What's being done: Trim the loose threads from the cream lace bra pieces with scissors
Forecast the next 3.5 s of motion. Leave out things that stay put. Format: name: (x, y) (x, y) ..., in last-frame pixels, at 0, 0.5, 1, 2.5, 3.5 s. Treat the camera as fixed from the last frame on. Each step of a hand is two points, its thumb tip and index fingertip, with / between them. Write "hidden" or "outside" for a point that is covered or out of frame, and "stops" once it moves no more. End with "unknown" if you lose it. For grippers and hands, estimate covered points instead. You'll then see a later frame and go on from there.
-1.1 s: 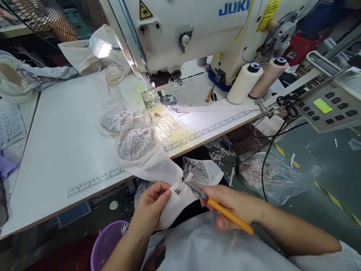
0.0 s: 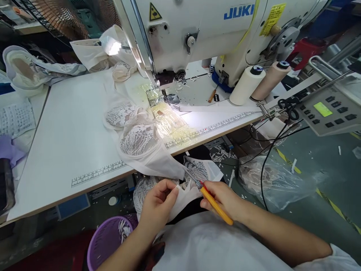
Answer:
scissors with orange and red handles: (206, 193) (194, 187) (235, 174) (214, 201) (216, 174)
cream lace bra piece: (180, 192) (174, 188) (179, 189) (175, 194) (179, 187)
left hand: (181, 189)/(176, 195) (186, 192)/(187, 199) (163, 191)/(163, 197) (171, 188)/(174, 188) (198, 178)/(196, 186)
right hand: (195, 205)/(211, 199) (186, 196)/(198, 189) (224, 172)/(225, 171) (207, 203)/(214, 203) (210, 189)/(206, 179)

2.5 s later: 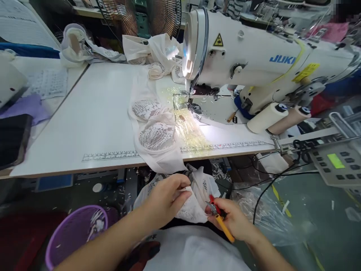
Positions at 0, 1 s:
scissors with orange and red handles: (218, 218) (232, 190)
cream lace bra piece: (183, 197) (191, 192)
left hand: (185, 190)/(186, 191) (213, 188)/(207, 196)
right hand: (211, 218)/(218, 220) (227, 203)/(217, 192)

